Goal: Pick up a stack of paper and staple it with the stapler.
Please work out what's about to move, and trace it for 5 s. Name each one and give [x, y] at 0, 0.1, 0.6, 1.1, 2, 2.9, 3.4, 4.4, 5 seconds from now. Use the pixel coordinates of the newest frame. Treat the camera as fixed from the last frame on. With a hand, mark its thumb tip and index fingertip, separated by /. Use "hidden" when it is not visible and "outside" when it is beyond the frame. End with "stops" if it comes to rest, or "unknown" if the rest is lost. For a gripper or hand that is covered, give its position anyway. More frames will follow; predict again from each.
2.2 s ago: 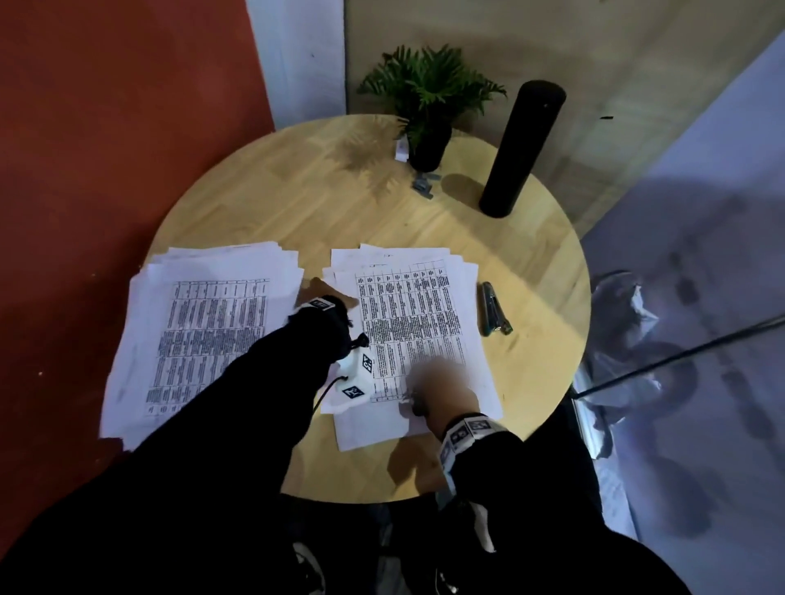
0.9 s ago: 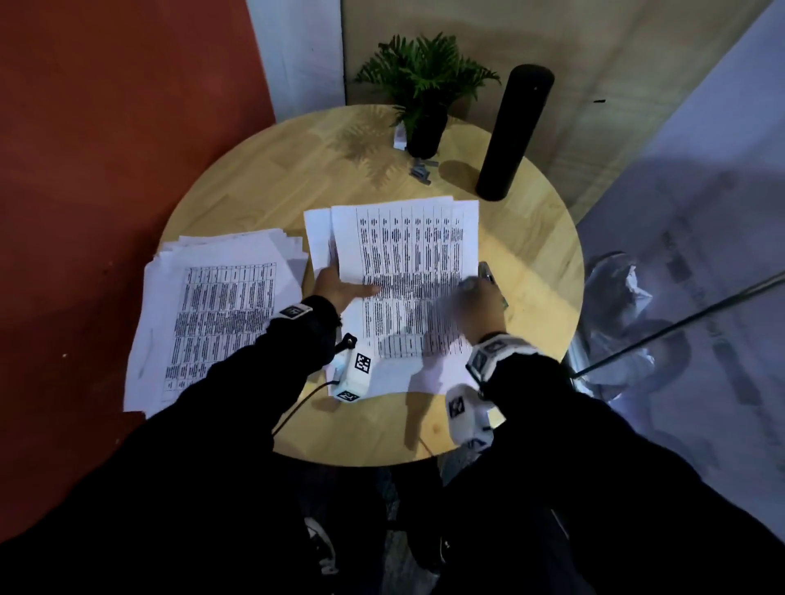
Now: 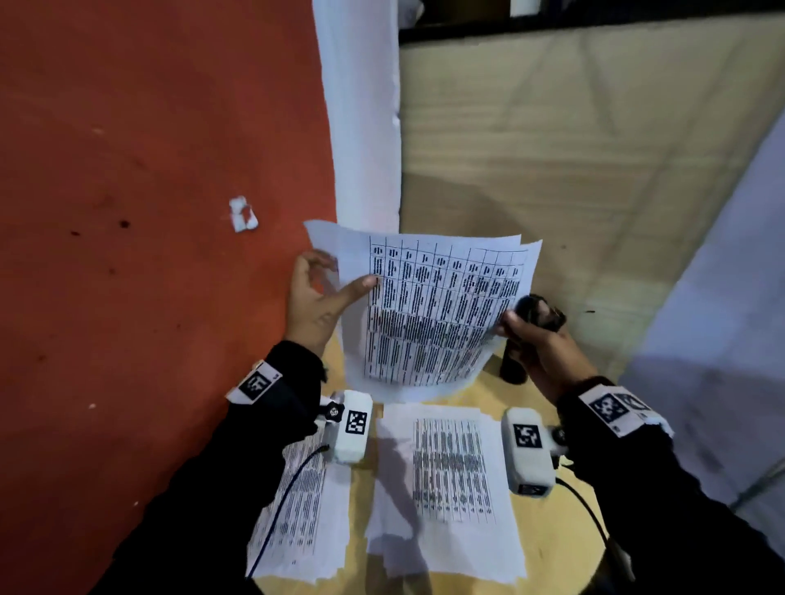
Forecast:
small black stapler: [535, 314] [539, 305] [566, 292] [449, 250] [418, 247] [421, 259] [430, 258] [456, 261] [432, 287]
stack of printed paper sheets: [429, 319] [425, 312] [426, 313] [402, 318] [402, 354] [408, 368] [409, 355] [387, 310] [386, 333]
left hand: [378, 279]/[338, 264] [367, 266]/[313, 238] [376, 223]/[331, 214] [382, 220]/[342, 241] [410, 234]/[367, 251] [430, 242]/[380, 240] [414, 264]/[402, 235] [372, 236]/[333, 238] [393, 253]/[377, 205]
right hand: [503, 313]/[515, 312] [505, 304]/[516, 305] [526, 289]/[543, 264] [409, 264]/[438, 205] [403, 269]/[403, 223] [407, 272]/[410, 241] [404, 272]/[421, 246] [429, 283]/[453, 242] [403, 329]/[423, 277]

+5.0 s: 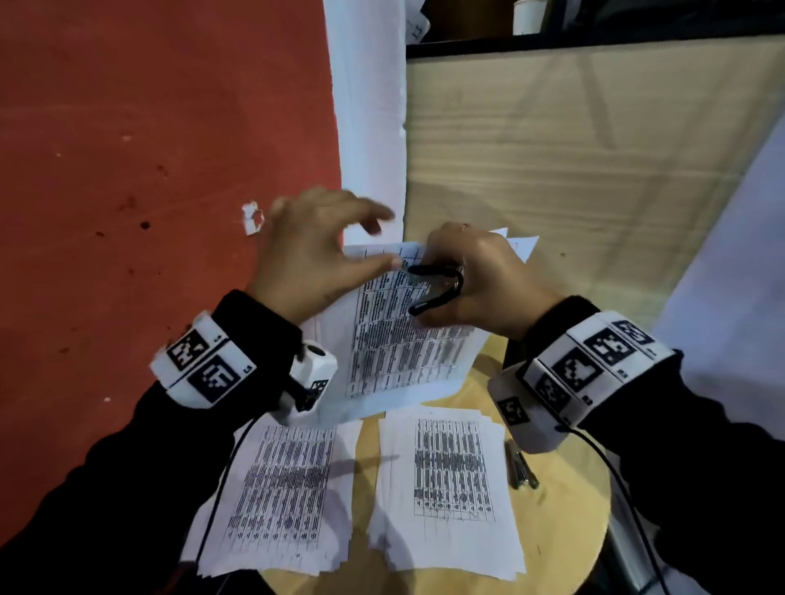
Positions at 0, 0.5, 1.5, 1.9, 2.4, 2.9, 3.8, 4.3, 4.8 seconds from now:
small black stapler: [439, 286] [435, 266] [421, 272] [428, 271] [452, 247] [503, 301] [425, 345] [480, 491] [484, 523]
stack of printed paper sheets: [395, 329] [413, 355] [410, 362] [407, 358] [416, 337] [410, 336] [311, 364] [299, 459] [313, 490]
left hand: [404, 254]/[390, 209] [418, 260]/[398, 273] [416, 265]/[405, 268] [416, 267]/[412, 261] [415, 250]/[420, 244] [401, 261]/[397, 268] [320, 386]/[313, 374] [258, 465]/[234, 458] [367, 439]/[359, 425]
right hand: [411, 325]/[430, 277] [424, 281]/[416, 240] [413, 279]/[416, 260] [411, 273]/[425, 258] [412, 264]/[432, 231] [457, 313]/[484, 286] [408, 350]/[415, 341] [474, 476]/[470, 489] [475, 497]/[471, 524]

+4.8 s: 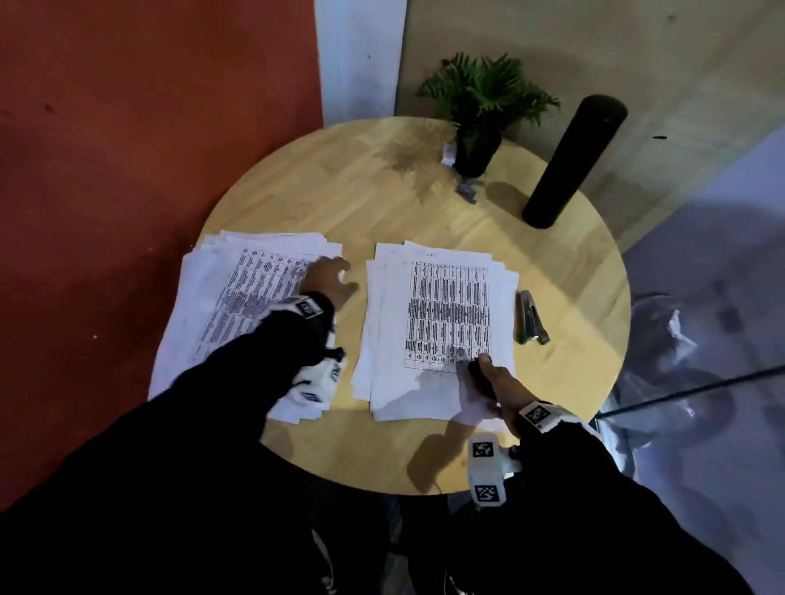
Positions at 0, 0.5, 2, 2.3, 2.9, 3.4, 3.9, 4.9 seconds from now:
small black stapler: [480, 375] [476, 376] [558, 176] [640, 156] [739, 155] outside outside [711, 35]
stack of printed paper sheets: [444, 321] [449, 321] [455, 204] [496, 164] [537, 198] [552, 211] [510, 191] [477, 261]
left hand: [351, 285]/[341, 268] [422, 307]/[385, 303] [372, 208]/[354, 177] [393, 109]/[318, 25] [459, 33]/[448, 43] outside outside outside
right hand: [474, 352]/[464, 374] [472, 357]/[462, 382] [582, 185]/[556, 175] [707, 142]/[618, 134] outside/[709, 132] unknown

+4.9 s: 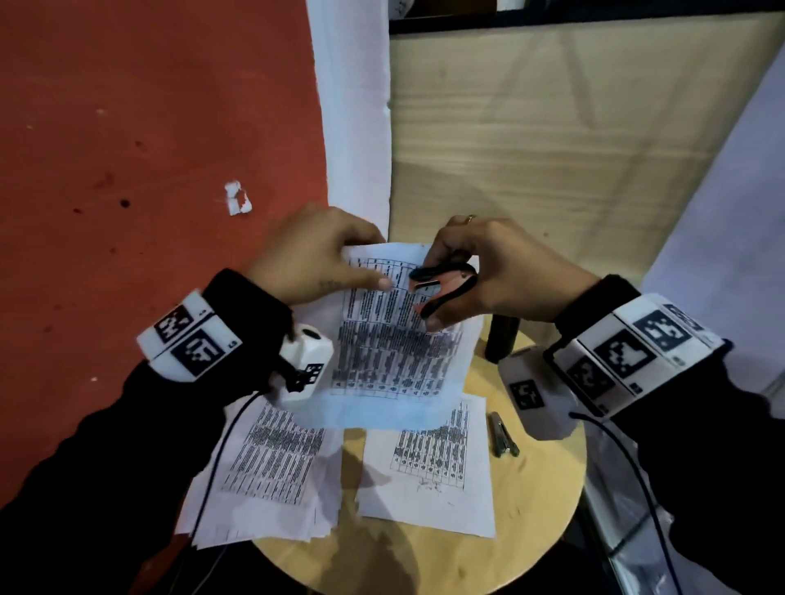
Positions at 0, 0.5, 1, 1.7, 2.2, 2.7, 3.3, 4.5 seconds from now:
small black stapler: [444, 287] [464, 275] [437, 260] [426, 269] [437, 265] [445, 258] [444, 260] [454, 260]
stack of printed paper sheets: [395, 336] [399, 332] [421, 347] [418, 355] [423, 354] [428, 344] [432, 349] [420, 322]
left hand: [401, 284]/[382, 269] [396, 276]/[397, 252] [410, 261]/[413, 211] [415, 274]/[423, 200] [413, 265]/[419, 209] [413, 253]/[419, 206] [410, 260]/[412, 225] [425, 259]/[409, 219]
right hand: [420, 328]/[427, 278] [435, 309]/[446, 259] [426, 283]/[419, 238] [419, 271]/[417, 256] [419, 266]/[419, 250] [421, 268]/[426, 240] [418, 268]/[426, 241] [413, 269]/[436, 251]

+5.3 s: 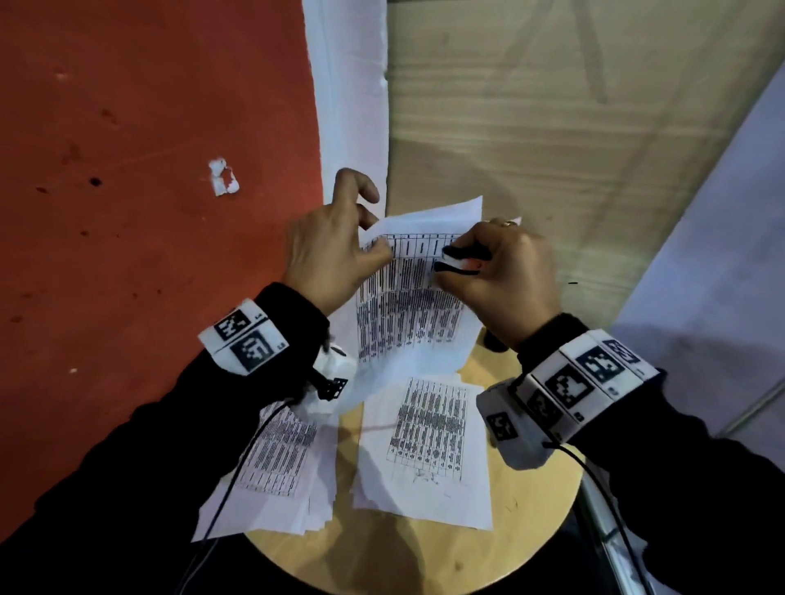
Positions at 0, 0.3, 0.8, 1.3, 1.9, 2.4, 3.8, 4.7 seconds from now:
small black stapler: [461, 259] [469, 268] [446, 274] [446, 257] [430, 270] [418, 272] [465, 314] [409, 357]
stack of printed paper sheets: [407, 304] [404, 314] [411, 328] [405, 335] [420, 346] [409, 352] [374, 319] [308, 354]
left hand: [385, 243]/[371, 200] [402, 257]/[380, 213] [407, 265]/[394, 247] [407, 260]/[386, 269] [431, 257]/[415, 265] [416, 267]/[395, 270] [366, 265]/[356, 260] [255, 366]/[248, 356]
right hand: [431, 271]/[447, 252] [443, 289]/[458, 259] [420, 311]/[424, 264] [417, 282]/[425, 242] [422, 280]/[418, 256] [411, 275]/[411, 258] [439, 343]/[445, 314] [396, 367]/[401, 353]

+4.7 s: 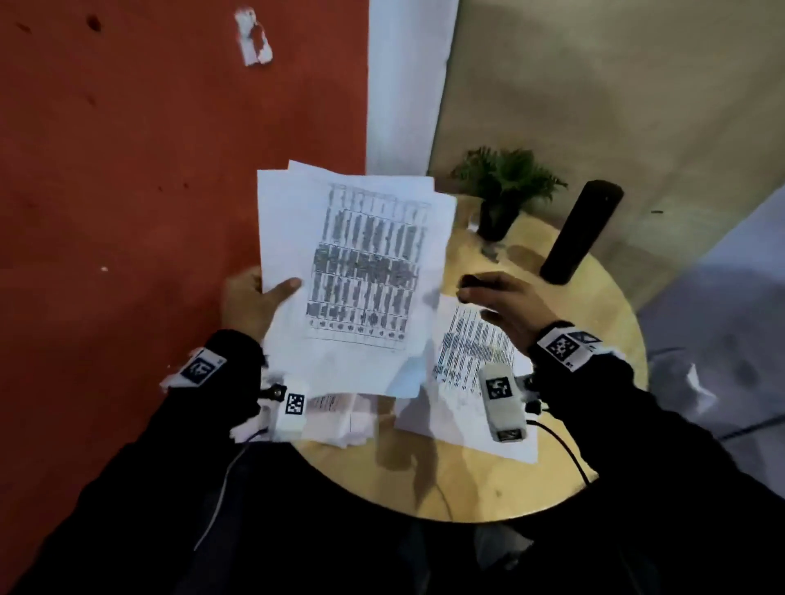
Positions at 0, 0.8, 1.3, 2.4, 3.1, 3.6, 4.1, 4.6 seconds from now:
small black stapler: [476, 285] [513, 401] [514, 403] [515, 407] [536, 351] [573, 270] [602, 254] [702, 243]
stack of printed paper sheets: [361, 272] [337, 350] [323, 336] stops
stack of printed paper sheets: [469, 358] [469, 358] [473, 359] [474, 360] [475, 319] [491, 277] [493, 275] [547, 276]
left hand: [298, 281]/[289, 268] [354, 319]/[340, 301] [448, 347]/[397, 317] [452, 327]/[413, 318] [436, 318]/[426, 308] [437, 291]/[433, 277] [428, 281]/[432, 263] [479, 179]/[423, 122]
right hand: [459, 295]/[467, 279] [504, 392]/[512, 406] [501, 398]/[516, 409] [499, 397]/[511, 411] [528, 349]/[533, 346] [588, 289]/[565, 260] [626, 281]/[588, 241] [762, 290]/[691, 222]

